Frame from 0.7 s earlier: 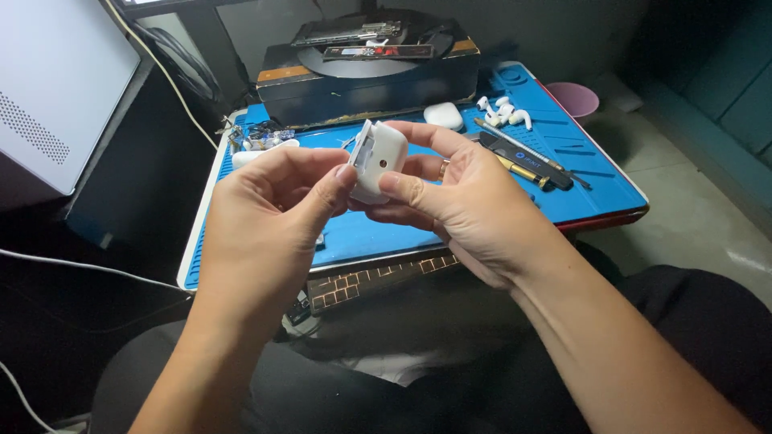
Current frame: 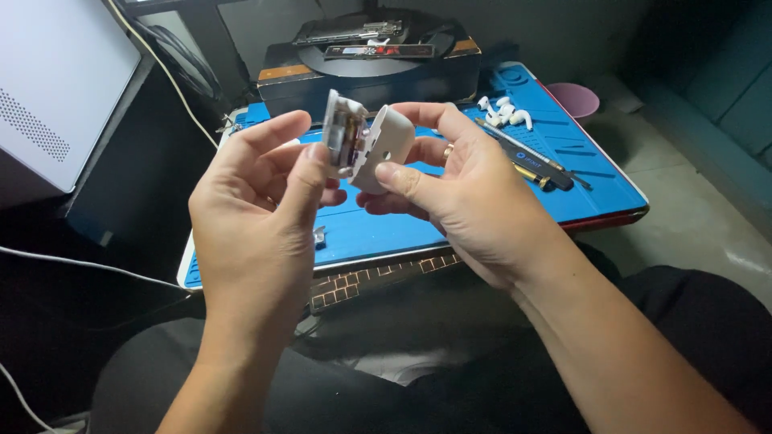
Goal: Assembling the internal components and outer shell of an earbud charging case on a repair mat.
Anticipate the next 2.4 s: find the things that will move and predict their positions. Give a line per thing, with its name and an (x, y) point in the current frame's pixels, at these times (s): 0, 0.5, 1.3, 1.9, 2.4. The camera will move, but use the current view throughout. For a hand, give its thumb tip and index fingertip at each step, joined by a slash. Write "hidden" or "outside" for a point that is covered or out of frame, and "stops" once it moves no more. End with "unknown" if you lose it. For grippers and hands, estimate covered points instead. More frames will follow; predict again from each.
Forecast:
white earbud case outer shell: (384, 148) (378, 152) (374, 163) (375, 162) (395, 148)
earbud case internal assembly: (344, 133) (308, 158) (335, 158) (337, 159) (372, 149)
left hand: (327, 147)/(309, 118) (283, 164)/(320, 153) (304, 169)/(354, 174) (323, 173)/(353, 161) (375, 180)/(367, 168)
right hand: (374, 174)/(381, 121) (368, 178)/(371, 120) (364, 185)/(364, 132) (360, 199)/(366, 130) (379, 175)/(385, 121)

